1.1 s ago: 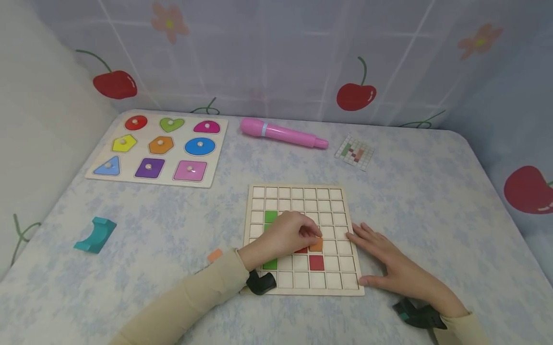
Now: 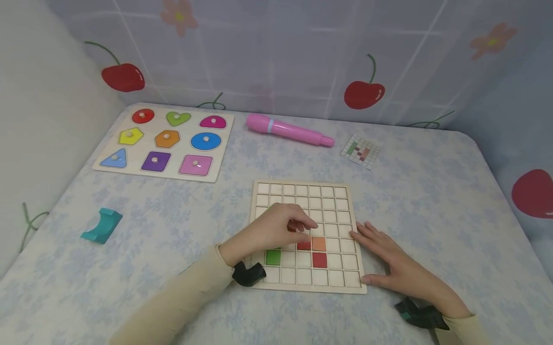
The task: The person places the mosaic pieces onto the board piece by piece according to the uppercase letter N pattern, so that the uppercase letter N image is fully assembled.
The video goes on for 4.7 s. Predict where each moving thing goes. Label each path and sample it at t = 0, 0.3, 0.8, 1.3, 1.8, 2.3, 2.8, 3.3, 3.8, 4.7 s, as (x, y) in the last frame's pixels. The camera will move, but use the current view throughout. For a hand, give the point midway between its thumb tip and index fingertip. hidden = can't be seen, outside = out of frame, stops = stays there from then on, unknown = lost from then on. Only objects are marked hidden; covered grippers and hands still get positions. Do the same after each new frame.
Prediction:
orange square mosaic tile: (220, 250) (220, 250) (220, 250) (222, 245) (239, 217) (315, 226) stops
left hand: (314, 234) (252, 227) (226, 249) (225, 245) (243, 216) (314, 222) (316, 227) (305, 217) (227, 239) (222, 271)

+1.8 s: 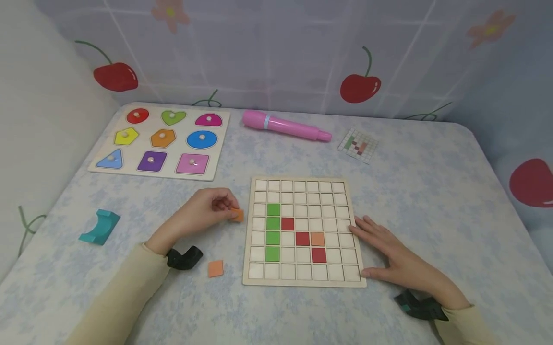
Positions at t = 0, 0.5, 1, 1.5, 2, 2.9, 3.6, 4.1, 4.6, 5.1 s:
orange square mosaic tile: (237, 216) (313, 222) stops
orange square mosaic tile: (216, 268) (216, 268) (216, 268) (216, 268) (216, 268) (216, 268) (216, 266) (217, 255) (257, 210) (315, 208)
left hand: (241, 214) (313, 219) (315, 223) (304, 214) (226, 238) (221, 269) (218, 265) (218, 253) (260, 208) (316, 205)

